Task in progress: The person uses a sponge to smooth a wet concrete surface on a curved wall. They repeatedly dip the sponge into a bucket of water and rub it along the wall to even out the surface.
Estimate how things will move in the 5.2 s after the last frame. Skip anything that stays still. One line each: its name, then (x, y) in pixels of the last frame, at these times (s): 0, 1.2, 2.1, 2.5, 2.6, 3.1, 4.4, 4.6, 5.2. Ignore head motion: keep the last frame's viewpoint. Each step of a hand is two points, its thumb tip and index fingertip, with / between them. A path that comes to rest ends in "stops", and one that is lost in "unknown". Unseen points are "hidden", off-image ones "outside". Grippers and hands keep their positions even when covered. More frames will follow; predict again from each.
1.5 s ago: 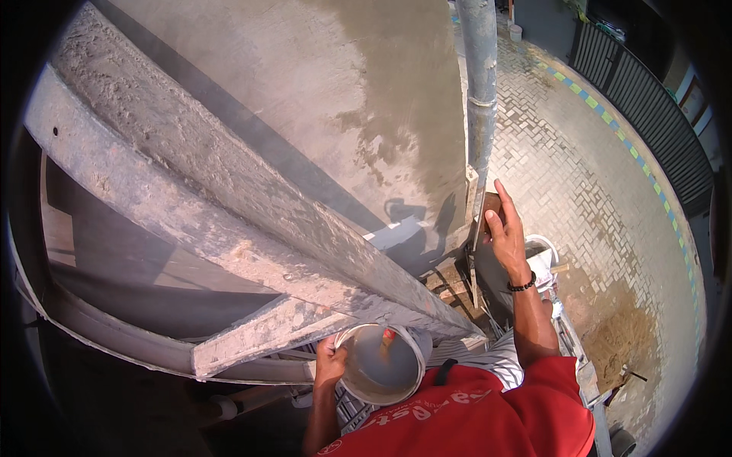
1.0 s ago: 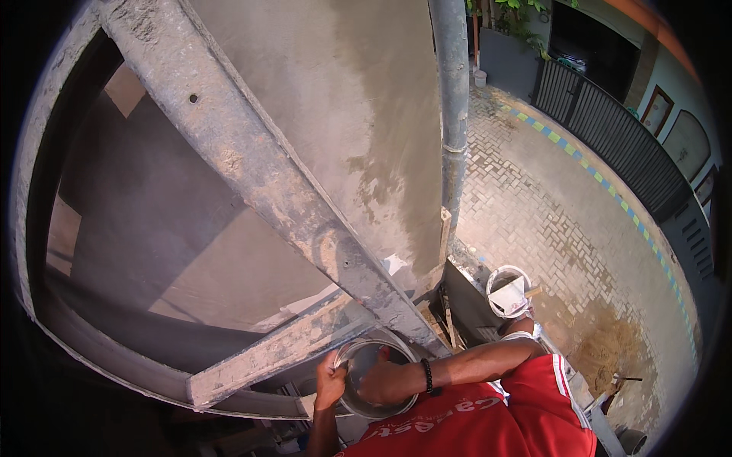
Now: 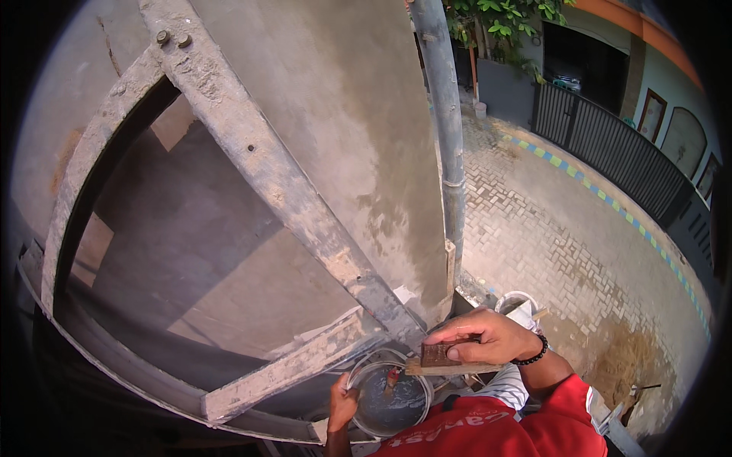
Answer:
wooden-handled sponge float: (450, 358) (416, 151) (404, 126) (393, 203) (399, 143) (397, 149) (409, 256) (461, 257) (423, 348)
right hand: (448, 352)/(426, 332) (421, 157)/(422, 129) (407, 140)/(404, 110) (398, 203)/(391, 177) (404, 158)/(399, 128) (396, 165)/(395, 136) (418, 251)/(415, 227) (465, 269)/(461, 225) (405, 403)/(403, 398)

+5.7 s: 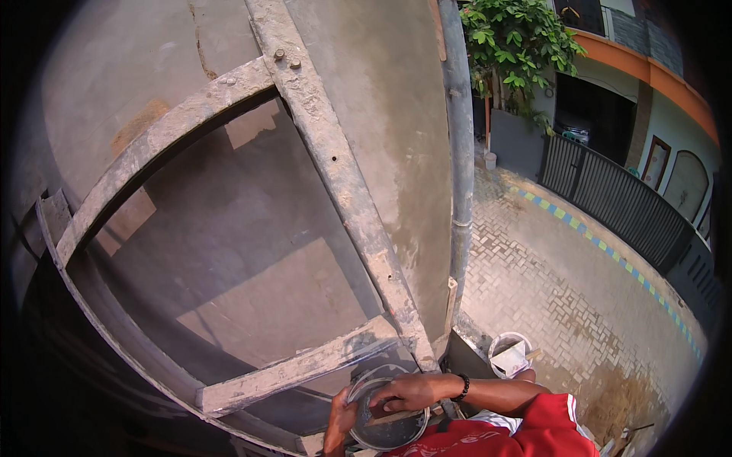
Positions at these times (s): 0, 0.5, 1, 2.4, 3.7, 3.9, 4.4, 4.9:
wooden-handled sponge float: (391, 412) (449, 171) (413, 235) (412, 131) (386, 244) (400, 196) (391, 201) (395, 165)
right hand: (387, 409)/(374, 406) (458, 169)/(461, 139) (422, 230)/(415, 207) (419, 144)/(415, 117) (389, 244)/(383, 224) (402, 204)/(398, 181) (393, 207)/(389, 183) (401, 169)/(397, 144)

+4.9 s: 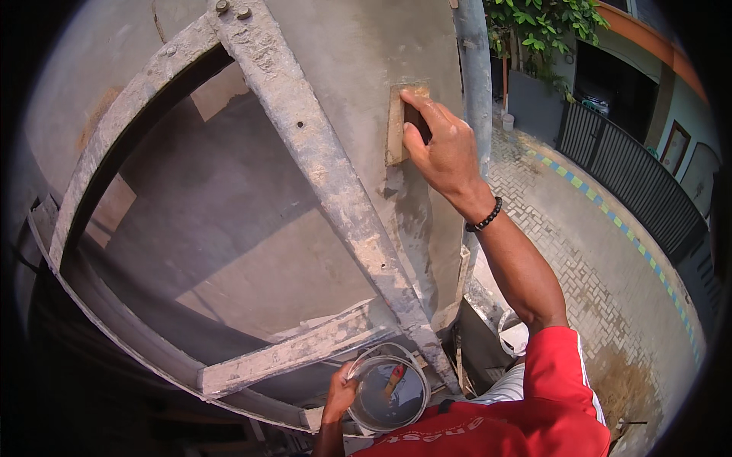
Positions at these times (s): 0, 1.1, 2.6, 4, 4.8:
wooden-handled sponge float: (407, 122) (429, 211) (472, 302) (422, 87) (405, 2)
right hand: (415, 127)/(410, 97) (437, 209)/(434, 184) (472, 317)/(471, 273) (438, 81)/(435, 35) (415, 5)/outside

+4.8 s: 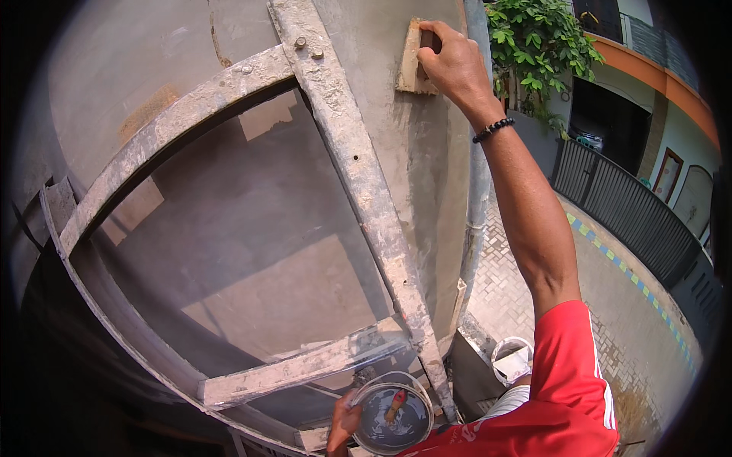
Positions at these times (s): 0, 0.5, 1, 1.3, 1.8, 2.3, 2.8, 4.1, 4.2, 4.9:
wooden-handled sponge float: (419, 57) (422, 105) (416, 139) (390, 204) (390, 212) (391, 208) (398, 203) hidden hidden (431, 27)
small water bucket with a brush inside: (392, 416) (388, 416) (386, 414) (389, 412) (386, 415) (387, 415) (384, 419) (389, 399) (391, 400) (396, 407)
left hand: (359, 407)/(366, 388) (355, 407)/(363, 387) (354, 405)/(363, 385) (355, 404)/(364, 386) (352, 407)/(361, 388) (352, 407)/(360, 389) (351, 410)/(359, 391) (361, 392)/(366, 380) (361, 392)/(367, 381) (361, 399)/(367, 383)
right hand: (427, 61)/(423, 36) (429, 110)/(424, 82) (421, 142)/(415, 115) (389, 208)/(382, 186) (389, 219)/(382, 194) (395, 217)/(390, 194) (402, 213)/(400, 190) (388, 419)/(383, 415) (388, 419)/(383, 414) (437, 26)/outside

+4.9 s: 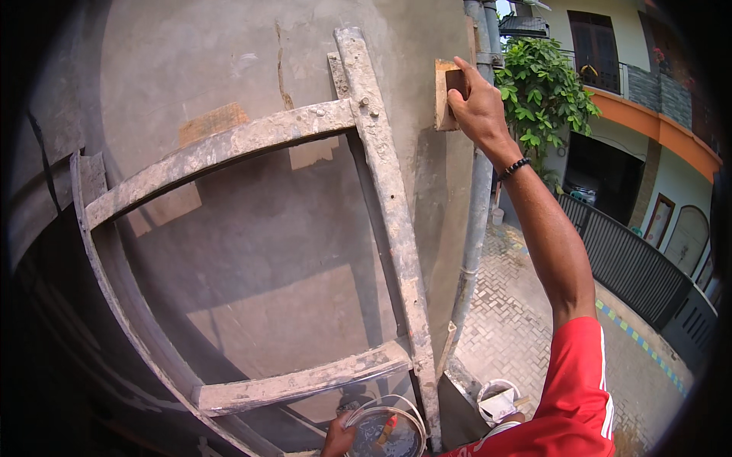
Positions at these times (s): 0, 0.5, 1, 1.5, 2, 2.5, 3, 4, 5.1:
wooden-handled sponge float: (450, 95) (416, 148) (426, 147) (424, 134) (428, 116) (428, 104) (441, 108) (466, 116) (451, 191)
right hand: (455, 95)/(457, 65) (425, 146)/(419, 120) (434, 144)/(430, 121) (428, 134)/(422, 113) (436, 116)/(431, 94) (428, 108)/(425, 84) (438, 114)/(435, 96) (466, 120)/(464, 99) (453, 197)/(457, 178)

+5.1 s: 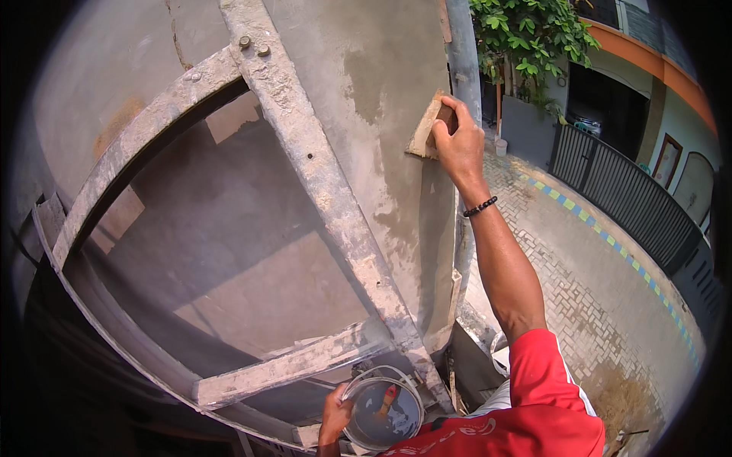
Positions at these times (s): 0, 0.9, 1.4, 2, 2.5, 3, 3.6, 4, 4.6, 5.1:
wooden-handled sponge float: (433, 127) (465, 250) (429, 334) (384, 411) (415, 175) (372, 199) (376, 199) (395, 212) (375, 211) (379, 162)
right hand: (436, 133)/(440, 110) (462, 258)/(466, 226) (390, 425)/(388, 423) (384, 409)/(369, 403) (414, 190)/(424, 165) (379, 206)/(387, 181) (382, 214)/(389, 188) (392, 217)/(397, 193) (384, 211)/(387, 191) (383, 175)/(394, 148)

